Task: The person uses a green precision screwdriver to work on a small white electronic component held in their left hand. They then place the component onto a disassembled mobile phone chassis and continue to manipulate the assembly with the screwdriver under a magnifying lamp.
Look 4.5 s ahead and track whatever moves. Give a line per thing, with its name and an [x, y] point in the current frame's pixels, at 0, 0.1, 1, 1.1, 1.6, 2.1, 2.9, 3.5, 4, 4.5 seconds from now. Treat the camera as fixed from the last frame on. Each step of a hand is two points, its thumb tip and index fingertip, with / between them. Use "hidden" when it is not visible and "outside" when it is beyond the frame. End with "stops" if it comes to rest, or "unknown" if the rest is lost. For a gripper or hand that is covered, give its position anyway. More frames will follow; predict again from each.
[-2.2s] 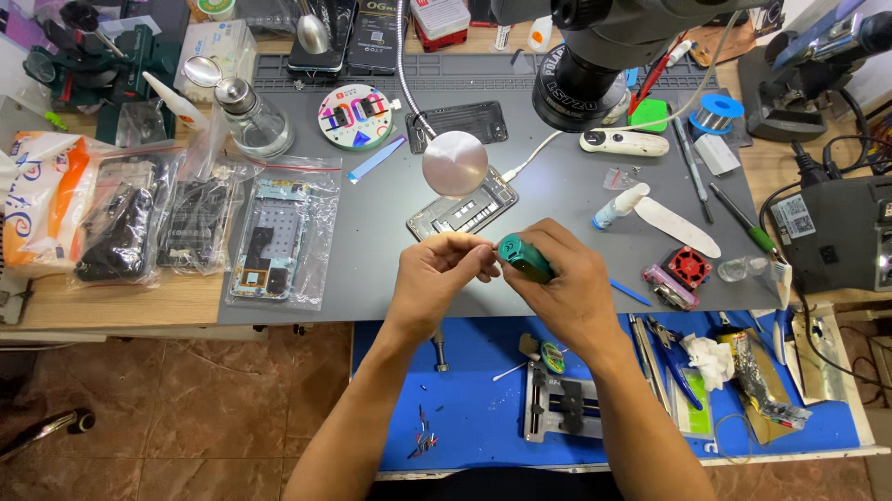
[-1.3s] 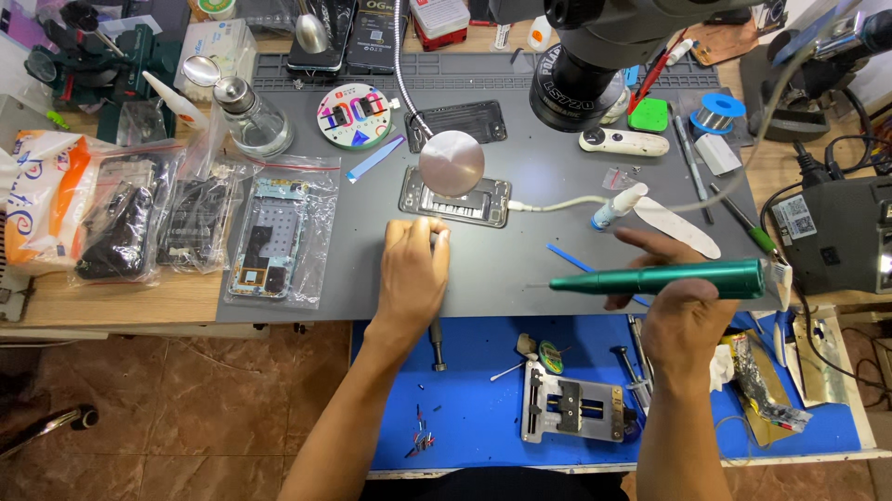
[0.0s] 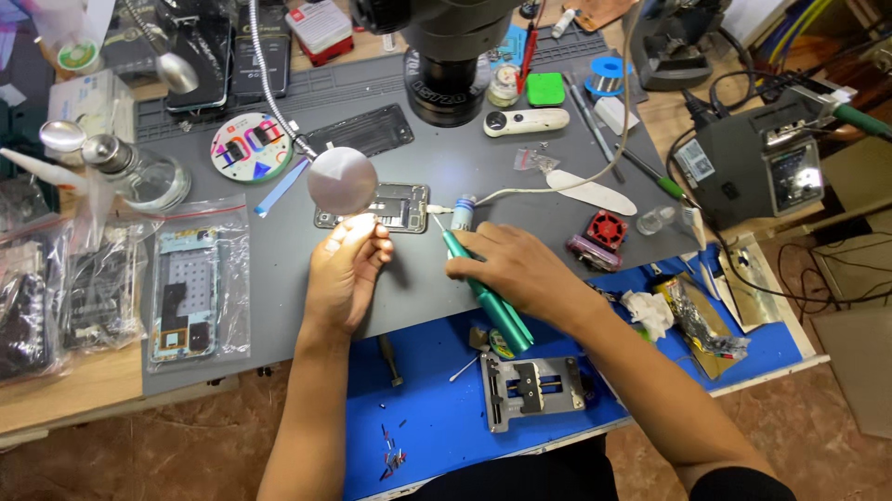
green pen-shaped precision screwdriver: [485, 292] [482, 288] [641, 169] [662, 176] [535, 275] [479, 263] stops
small blue and white bottle: [463, 216] [494, 214] [605, 144] stops
left hand: [370, 223]/[376, 216] [374, 223]/[381, 216] [386, 227]/[393, 221] [386, 226]/[392, 221] [388, 222]/[395, 221] [382, 221]/[390, 224] [382, 228]/[380, 242] stops
right hand: [464, 264]/[459, 267] [457, 259]/[454, 256] [623, 130]/[642, 129] [643, 128]/[662, 123] [466, 239]/[477, 212] [416, 233]/[424, 224] [412, 235]/[431, 233] stops

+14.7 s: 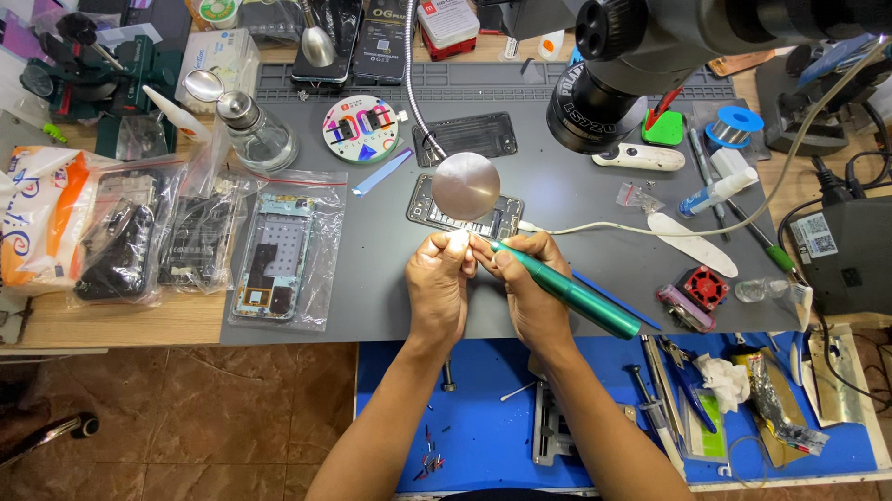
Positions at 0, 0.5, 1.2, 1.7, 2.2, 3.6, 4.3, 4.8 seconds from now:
green pen-shaped precision screwdriver: [563, 288] [563, 287] [564, 287] [564, 287] [565, 286] [566, 287] [568, 290] [543, 296]
small white electronic component: [463, 234] [463, 234] [463, 234] [463, 233] [464, 234] [464, 234] [467, 230] [484, 238]
left hand: [465, 235]/[461, 244] [465, 236]/[462, 245] [465, 235]/[461, 243] [465, 236]/[461, 243] [465, 237]/[461, 244] [464, 236]/[464, 241] [466, 234]/[474, 231] [483, 244]/[488, 243]
right hand: [496, 247]/[513, 250] [501, 249]/[514, 250] [503, 249]/[517, 252] [500, 250]/[516, 252] [501, 247]/[514, 248] [503, 251]/[519, 253] [506, 254]/[524, 256] [494, 240]/[498, 237]

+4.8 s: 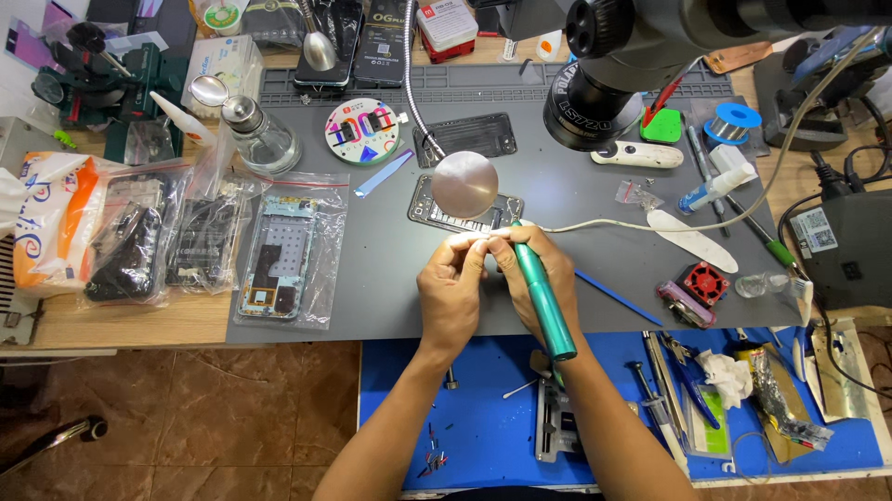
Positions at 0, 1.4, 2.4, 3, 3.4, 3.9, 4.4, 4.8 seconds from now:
green pen-shaped precision screwdriver: [542, 292] [541, 301] [581, 283] [555, 290] stops
small white electronic component: [484, 235] [484, 234] [476, 234] [461, 230] stops
left hand: [483, 242]/[488, 240] [481, 240]/[478, 228] [471, 236]/[477, 237] [461, 229]/[470, 232] stops
right hand: [494, 237]/[498, 235] [494, 240]/[497, 237] [525, 236]/[512, 236] [496, 247]/[501, 240] [492, 248]/[497, 241] stops

